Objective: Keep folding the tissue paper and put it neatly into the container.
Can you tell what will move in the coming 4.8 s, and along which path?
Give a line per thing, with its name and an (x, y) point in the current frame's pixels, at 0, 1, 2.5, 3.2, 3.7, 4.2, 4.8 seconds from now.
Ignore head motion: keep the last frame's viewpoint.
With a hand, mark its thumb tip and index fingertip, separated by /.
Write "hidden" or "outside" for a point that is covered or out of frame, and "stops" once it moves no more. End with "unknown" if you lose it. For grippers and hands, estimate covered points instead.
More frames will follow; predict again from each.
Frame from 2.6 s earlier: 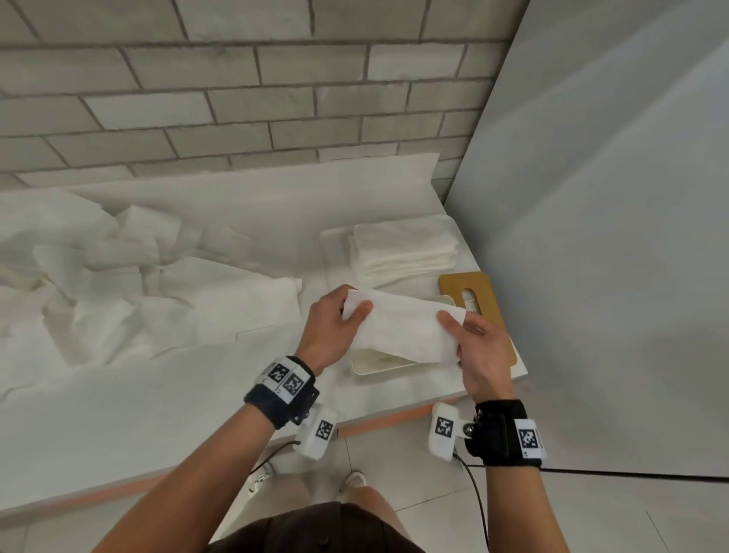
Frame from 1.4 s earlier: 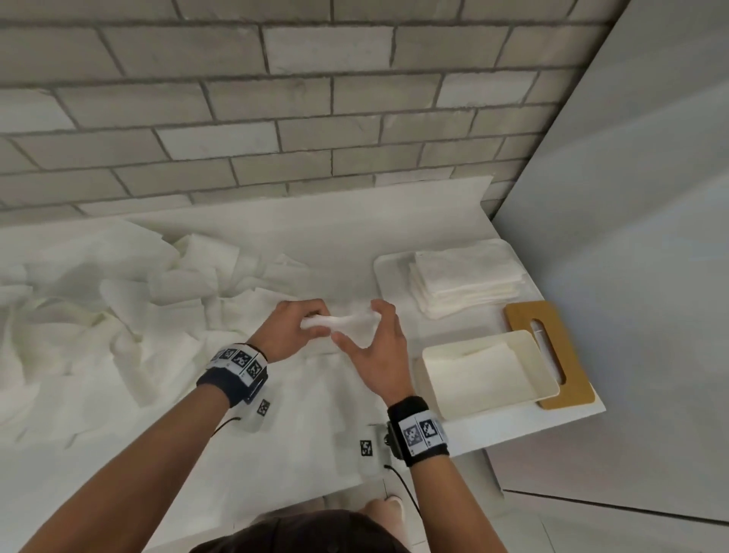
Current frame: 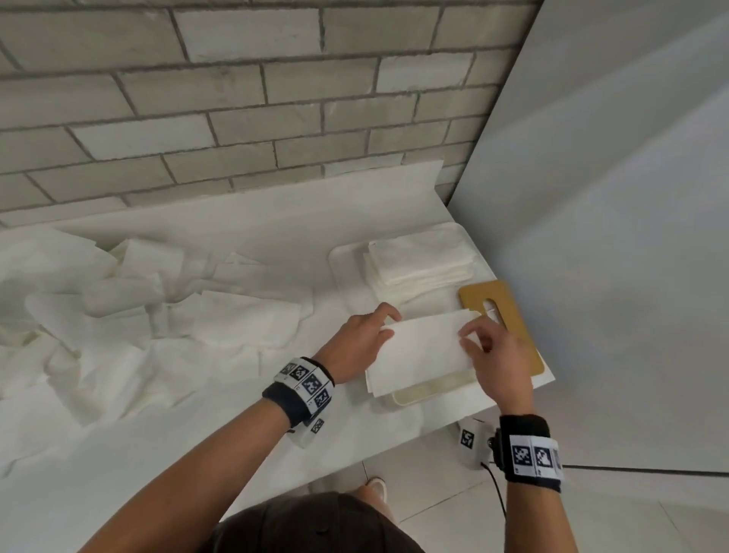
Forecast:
white tissue sheet: (243, 319) (309, 307) (424, 367) (436, 362) (436, 362) (436, 362) hidden
white tissue sheet: hidden hidden hidden hidden (291, 309) (310, 312) (330, 312)
left hand: (391, 330)/(397, 323) (296, 312)/(288, 302) (306, 307)/(303, 298) (196, 296)/(186, 298) (200, 285)/(187, 286) (228, 297)/(226, 276) (309, 333)/(306, 267)
right hand: (467, 341)/(465, 332) (293, 304)/(313, 284) (460, 334)/(462, 328) (295, 307)/(304, 311) (251, 335)/(242, 311) (260, 318)/(292, 281) (349, 310)/(359, 277)

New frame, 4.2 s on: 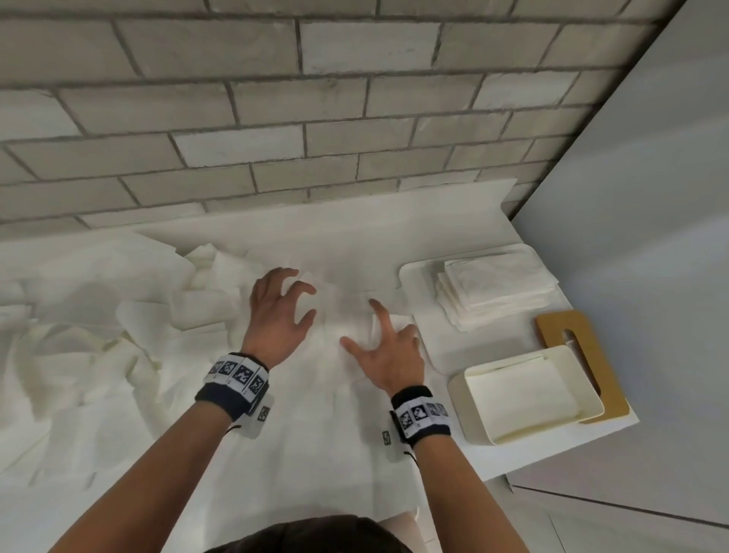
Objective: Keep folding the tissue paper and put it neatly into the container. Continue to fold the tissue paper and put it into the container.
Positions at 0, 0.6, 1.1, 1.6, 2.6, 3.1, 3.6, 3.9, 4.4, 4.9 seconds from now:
white tissue sheet: (385, 333) (427, 341) (534, 380) (543, 412) (494, 392) (523, 390) stops
white tissue sheet: hidden hidden hidden hidden hidden hidden (234, 301) (248, 304) (331, 315) (385, 326)
white tissue sheet: hidden hidden hidden hidden hidden hidden (308, 299) (330, 300) (391, 332) (458, 360)
left hand: (311, 315)/(311, 293) (415, 367)/(406, 294) (511, 359)/(531, 358) (594, 384)/(625, 420) (402, 352)/(402, 342) (275, 311)/(271, 308) (218, 264)/(203, 265) (237, 270)/(237, 240) (333, 275)/(314, 282) (374, 267)/(392, 279)
right hand: (343, 339)/(373, 301) (479, 352)/(496, 320) (623, 426)/(644, 425) (668, 410)/(658, 370) (555, 371)/(561, 354) (335, 316)/(344, 301) (309, 316)/(308, 298) (351, 274)/(359, 272) (403, 315)/(412, 318) (473, 324)/(488, 318)

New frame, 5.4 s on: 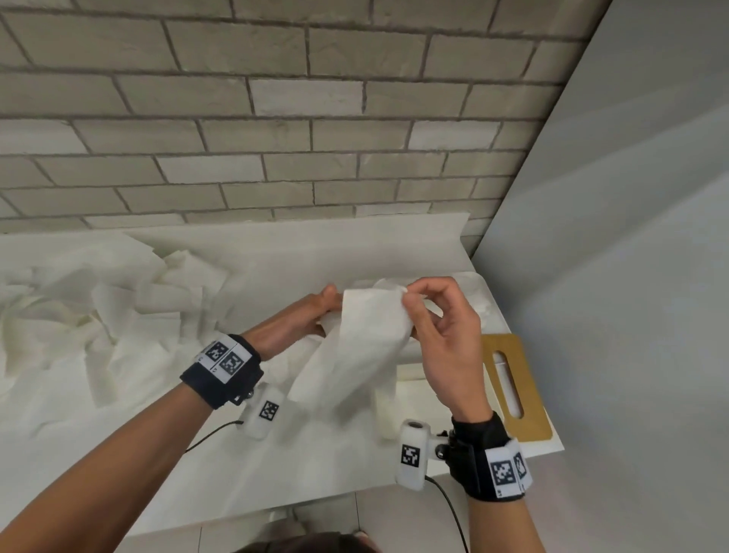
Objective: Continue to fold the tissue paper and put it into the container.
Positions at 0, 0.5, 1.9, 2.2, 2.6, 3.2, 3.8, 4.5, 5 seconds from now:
white tissue sheet: (316, 365) hidden hidden hidden hidden (329, 346) (372, 320) (450, 347) (427, 399)
white tissue sheet: (362, 345) (397, 381) (353, 361) (399, 360) (384, 363) (436, 372) (431, 389) (439, 410) hidden
left hand: (337, 283)/(368, 315) (402, 342)/(400, 349) (351, 331)/(337, 343) (365, 333)/(358, 346) (369, 327)/(357, 340) (340, 320)/(343, 338) (368, 307)/(384, 307) (444, 324)/(451, 316) (395, 391)/(400, 379)
right hand: (411, 298)/(411, 296) (437, 334)/(427, 319) (423, 338)/(433, 318) (427, 323)/(421, 310) (409, 349)/(416, 351) (461, 340)/(475, 344) (462, 374)/(460, 353) (461, 355)/(470, 325) (470, 394)/(483, 371)

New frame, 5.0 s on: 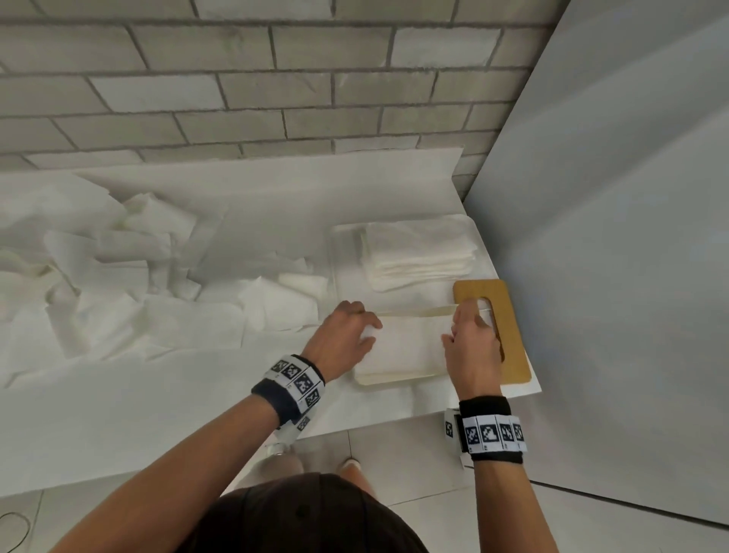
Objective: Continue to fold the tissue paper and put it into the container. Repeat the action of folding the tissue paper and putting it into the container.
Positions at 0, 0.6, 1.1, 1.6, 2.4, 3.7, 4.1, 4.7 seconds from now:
white tissue sheet: (278, 306) (259, 298) (212, 277) (258, 293) (408, 329) (378, 349) (378, 349) hidden
white tissue sheet: hidden hidden hidden hidden hidden (263, 295) (183, 249) (375, 333)
left hand: (371, 338)/(377, 326) (257, 299)/(272, 297) (235, 267)/(248, 281) (264, 256)/(295, 272) (387, 330)/(383, 309) (261, 275)/(264, 276) (232, 251)/(234, 228) (262, 306)/(260, 284)
right hand: (450, 340)/(464, 317) (314, 280)/(314, 272) (261, 260)/(293, 232) (300, 273)/(323, 282) (438, 294)/(449, 292) (274, 332)/(279, 325) (252, 258)/(255, 247) (426, 329)/(437, 318)

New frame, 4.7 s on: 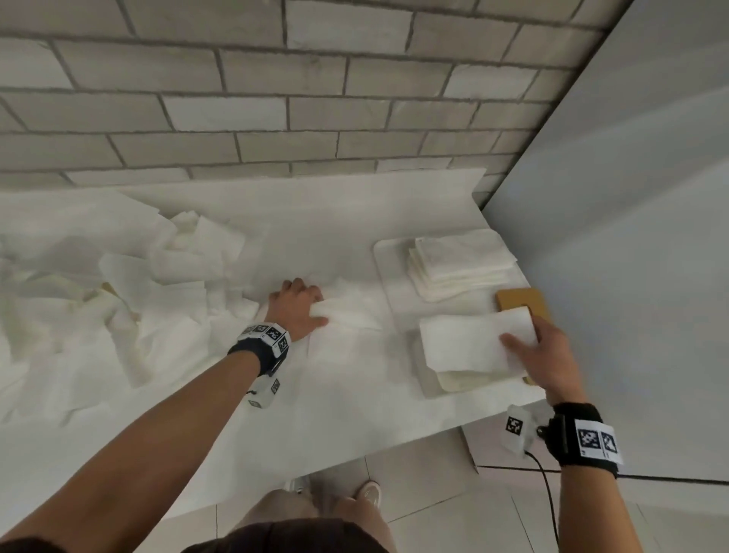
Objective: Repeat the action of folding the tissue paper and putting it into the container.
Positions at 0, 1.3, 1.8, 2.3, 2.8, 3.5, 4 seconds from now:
white tissue sheet: (475, 342) (513, 353) hidden hidden hidden hidden hidden
white tissue sheet: hidden (390, 316) (480, 356) (556, 369) hidden hidden hidden
white tissue sheet: hidden (280, 301) (654, 332) outside outside (584, 387) (638, 387)
left hand: (326, 322)/(319, 301) (266, 305)/(256, 288) (407, 299)/(391, 278) (518, 318)/(503, 302) (461, 340)/(452, 318) (426, 342)/(429, 333) (287, 345)/(284, 311)
right hand: (503, 337)/(508, 326) (401, 306)/(422, 294) (505, 347)/(518, 325) (562, 311)/(565, 291) (521, 340)/(540, 322) (490, 341)/(495, 333) (379, 331)/(379, 321)

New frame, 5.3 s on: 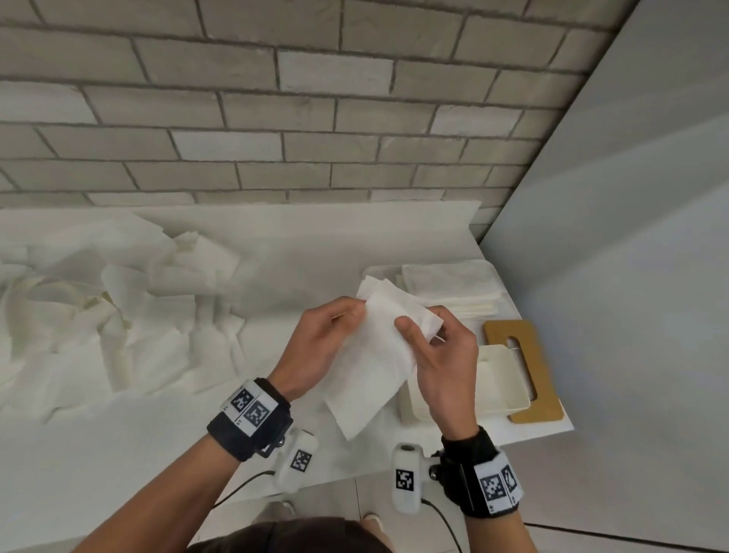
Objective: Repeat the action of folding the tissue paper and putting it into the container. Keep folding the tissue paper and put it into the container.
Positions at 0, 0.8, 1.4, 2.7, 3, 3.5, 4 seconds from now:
white tissue sheet: (376, 353) (527, 368) (465, 387) stops
white tissue sheet: hidden hidden hidden (161, 323) (135, 325) (150, 311) (195, 335)
white tissue sheet: hidden hidden hidden (198, 366) (199, 359) (215, 357) (260, 360)
left hand: (358, 303)/(374, 313) (486, 364)/(480, 362) (432, 369)/(433, 355) (147, 371)/(147, 355) (111, 334)/(93, 333) (128, 303)/(123, 304) (193, 331)/(172, 339)
right hand: (398, 316)/(408, 323) (559, 324)/(569, 334) (501, 379)/(509, 369) (200, 355)/(198, 338) (217, 344)/(227, 344) (222, 343)/(231, 343) (275, 337)/(269, 335)

